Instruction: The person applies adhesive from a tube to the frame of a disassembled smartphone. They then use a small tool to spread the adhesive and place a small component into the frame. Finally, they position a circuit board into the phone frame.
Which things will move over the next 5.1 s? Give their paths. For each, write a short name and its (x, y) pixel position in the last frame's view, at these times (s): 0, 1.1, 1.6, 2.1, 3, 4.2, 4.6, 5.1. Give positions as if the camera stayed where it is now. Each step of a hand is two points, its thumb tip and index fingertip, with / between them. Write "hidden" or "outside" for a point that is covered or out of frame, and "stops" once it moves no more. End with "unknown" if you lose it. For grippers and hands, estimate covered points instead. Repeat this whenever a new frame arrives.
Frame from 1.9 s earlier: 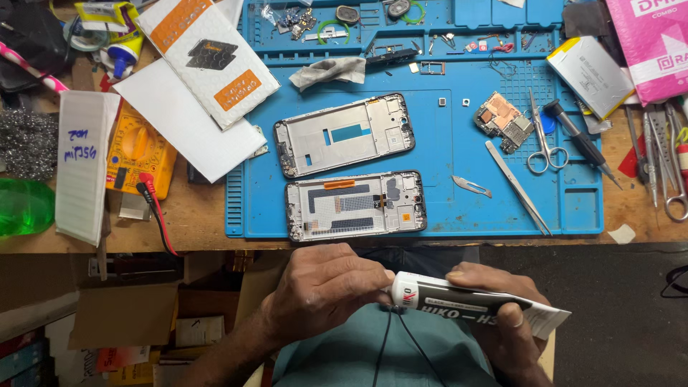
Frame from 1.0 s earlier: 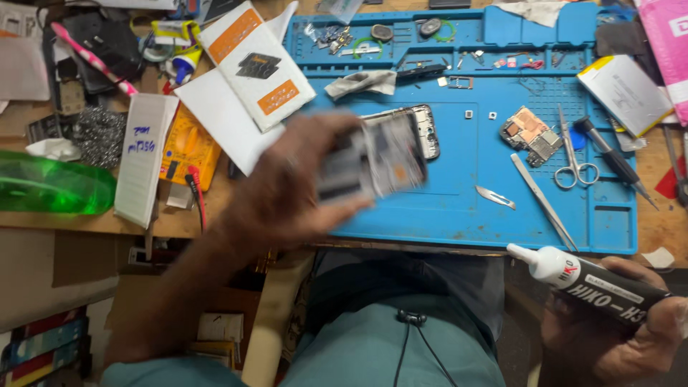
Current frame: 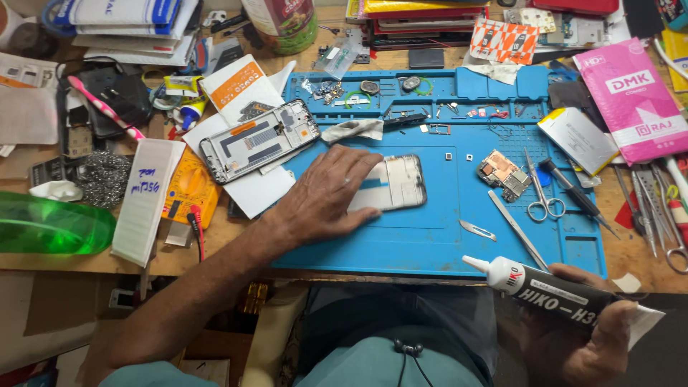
black and white adhesive tube: (559, 298) (568, 270) (498, 232) (487, 230) (484, 227) (508, 229) (497, 226) (481, 191)
small white tube cap: hidden (333, 210) hidden hidden hidden hidden hidden (296, 209)
silver phone frame with rectangular cutouts: (371, 185) (370, 203) (368, 199) (365, 197) (366, 198) (367, 202) (368, 203) (367, 212)
left hand: (377, 217)/(379, 160) (319, 216)/(319, 213) (340, 237)/(324, 167) (340, 234)/(322, 174) (339, 235)/(322, 175) (340, 239)/(320, 177) (341, 239)/(322, 178) (456, 206)/(470, 184)
right hand: (640, 312)/(562, 284) (594, 273)/(561, 258) (528, 224)/(502, 216) (511, 222)/(493, 213) (507, 218)/(491, 212) (543, 224)/(515, 215) (523, 215)/(498, 212) (506, 149)/(492, 141)

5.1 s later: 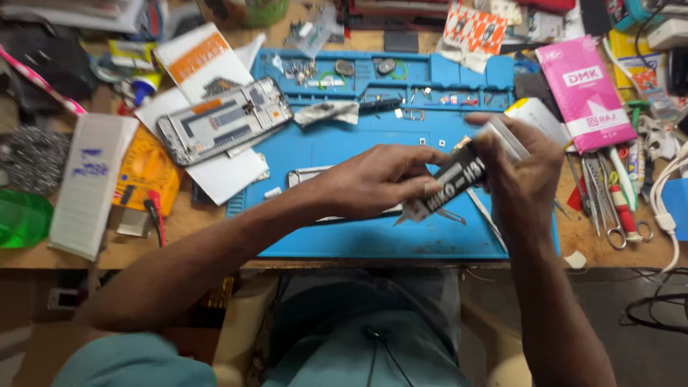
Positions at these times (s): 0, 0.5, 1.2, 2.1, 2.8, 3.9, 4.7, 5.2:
black and white adhesive tube: (460, 174) (438, 159) (479, 185) (452, 181) (438, 186) (438, 186) (476, 152) (452, 195)
left hand: (437, 188)/(449, 167) (433, 162)/(440, 150) (366, 223)/(367, 149) (353, 206)/(353, 146) (351, 205)/(350, 147) (349, 208)/(349, 149) (354, 211)/(354, 151) (358, 211)/(360, 150)
right hand: (485, 132)/(470, 125) (467, 144)/(467, 108) (518, 192)/(517, 180) (481, 194)/(480, 172) (455, 194)/(464, 175) (454, 196)/(464, 178) (510, 169)/(502, 151) (471, 215)/(484, 193)

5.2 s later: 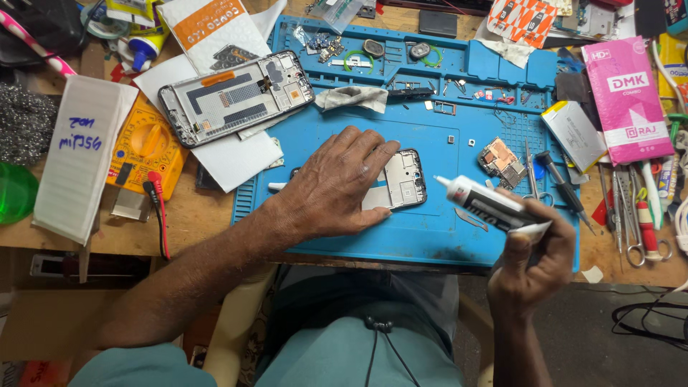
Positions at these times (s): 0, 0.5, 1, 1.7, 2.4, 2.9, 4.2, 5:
black and white adhesive tube: (495, 209) (469, 209) stops
right hand: (518, 235)/(529, 210) (483, 236)/(500, 210) (476, 231)/(492, 208) (478, 232)/(495, 209) (477, 234)/(494, 211) (478, 235)/(495, 211) stops

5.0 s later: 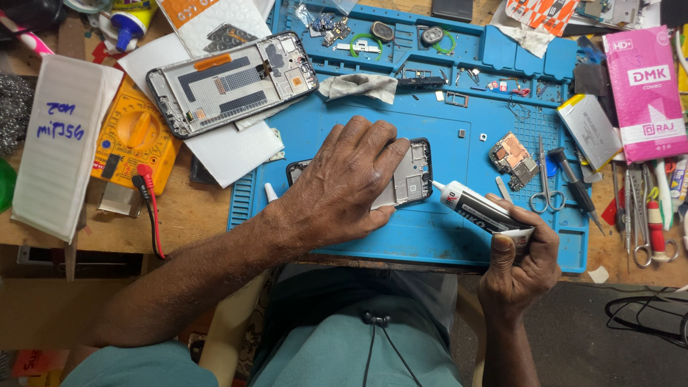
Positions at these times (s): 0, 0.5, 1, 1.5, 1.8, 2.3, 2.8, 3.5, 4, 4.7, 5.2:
black and white adhesive tube: (484, 211) (497, 216) (470, 215) (461, 213) (461, 212) (458, 212) (461, 213) (459, 216) (461, 217) (551, 224) (439, 296)
left hand: (384, 208)/(401, 144) (381, 213)/(395, 148) (382, 218)/(387, 151) (381, 216)/(386, 150) (380, 217)/(386, 151) (380, 215)/(386, 154) (380, 218)/(386, 153) (379, 216)/(381, 158) (379, 216)/(381, 156) (388, 214)/(396, 141) (419, 300)/(435, 252)
right hand: (498, 238)/(517, 214) (516, 247)/(534, 220) (478, 249)/(502, 223) (464, 244)/(489, 219) (464, 245)/(489, 220) (463, 245)/(488, 220) (464, 246)/(489, 221) (464, 247)/(489, 224) (467, 247)/(491, 226) (604, 254)/(574, 231) (491, 265)/(474, 256)

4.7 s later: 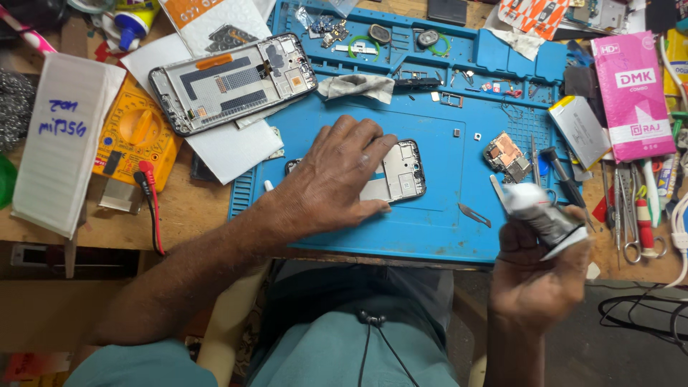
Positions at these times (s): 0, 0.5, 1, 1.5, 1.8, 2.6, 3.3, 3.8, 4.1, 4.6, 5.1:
black and white adhesive tube: (543, 218) (381, 265) (343, 232) (179, 231) (159, 240) (351, 236) (353, 240) (354, 237) (355, 241) (371, 266) (345, 174)
small white tube cap: (269, 186) (269, 186) (269, 186) (269, 186) (268, 188) (402, 188) (395, 194) (395, 194) (396, 199) (384, 257) (358, 190)
left hand: (386, 209)/(393, 138) (417, 283)/(431, 241) (397, 258)/(399, 214) (41, 272)/(117, 209) (36, 287)/(111, 221) (380, 269)/(386, 244) (380, 271)/(391, 246) (379, 267)/(387, 241) (389, 275)/(388, 244) (429, 317)/(415, 272) (381, 215)/(378, 185)
right hand: (593, 246)/(564, 225) (485, 258)/(469, 250) (523, 165)/(520, 149) (300, 335)/(242, 333) (269, 231)/(262, 219) (439, 217)/(426, 199) (431, 224)/(416, 207) (427, 222)/(414, 203) (427, 226)/(413, 209) (410, 272)/(421, 263) (494, 174)/(497, 160)

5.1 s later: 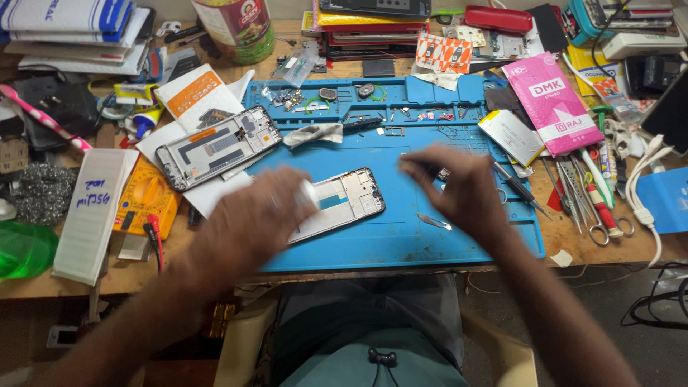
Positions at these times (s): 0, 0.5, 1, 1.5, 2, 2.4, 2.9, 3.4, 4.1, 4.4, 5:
black and white adhesive tube: (304, 198) (258, 169) (244, 178) stops
small white tube cap: (323, 210) (296, 163) stops
small square dark-centred component: (403, 155) (401, 154) (399, 154) (400, 153) (415, 190) (412, 209) (409, 233) (404, 260) (385, 191) (377, 196) (376, 195)
left hand: (319, 216)/(313, 194) (288, 181)/(280, 146) (282, 231)/(261, 197) (280, 228)/(263, 201) (308, 240)/(299, 222) (362, 229)/(359, 204) (406, 235)/(409, 217) (402, 254)/(405, 256) (312, 225)/(301, 203) (283, 220)/(265, 196) (291, 224)/(277, 197)
right hand: (402, 172)/(404, 161) (402, 161)/(403, 154) (403, 159)/(402, 150) (405, 155)/(399, 146) (417, 192)/(410, 179) (442, 232)/(439, 220) (438, 249)/(434, 234) (415, 261)/(420, 245) (383, 192)/(379, 182) (372, 196)/(369, 186) (370, 192)/(365, 183)

